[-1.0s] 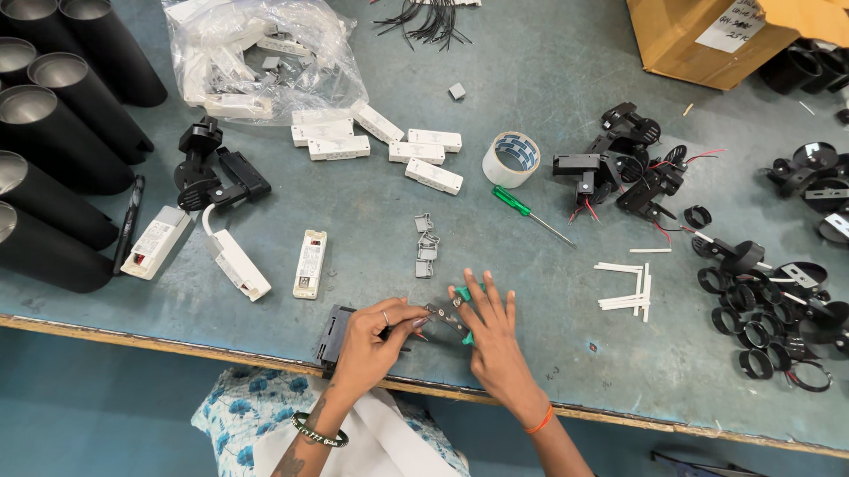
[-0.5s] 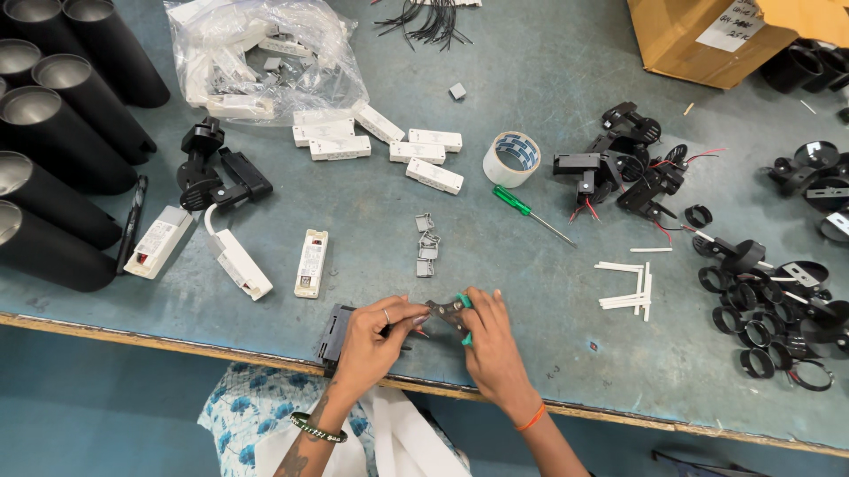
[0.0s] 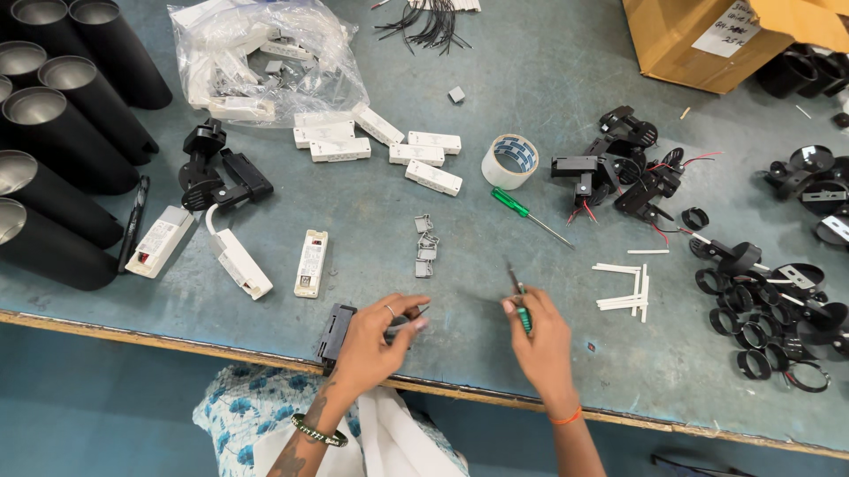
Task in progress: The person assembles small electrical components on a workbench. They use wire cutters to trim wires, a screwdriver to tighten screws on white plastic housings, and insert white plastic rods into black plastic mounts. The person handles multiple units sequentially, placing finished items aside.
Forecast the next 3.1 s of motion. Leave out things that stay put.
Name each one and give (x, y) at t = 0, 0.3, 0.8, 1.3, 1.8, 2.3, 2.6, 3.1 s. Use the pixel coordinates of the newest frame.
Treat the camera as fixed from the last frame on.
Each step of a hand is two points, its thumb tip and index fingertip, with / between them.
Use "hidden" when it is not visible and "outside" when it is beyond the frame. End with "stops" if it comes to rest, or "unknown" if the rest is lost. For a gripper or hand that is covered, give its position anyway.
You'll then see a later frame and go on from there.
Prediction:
white plastic driver housing: (432, 179) (432, 179) (420, 174) (471, 289) (449, 319) (443, 324) (452, 318) (455, 311)
left hand: (422, 324)/(427, 302) (422, 331)/(422, 318) (408, 307)/(404, 307) (404, 306)/(403, 300) (410, 312)/(411, 309) (406, 314)/(404, 311) (407, 318)/(409, 313) (426, 320)/(429, 316)
right hand: (507, 306)/(511, 304) (497, 313)/(511, 294) (429, 192)/(432, 168) (488, 281)/(467, 278) (445, 328)/(450, 292) (465, 333)/(437, 308) (452, 334)/(461, 302) (442, 321)/(443, 315)

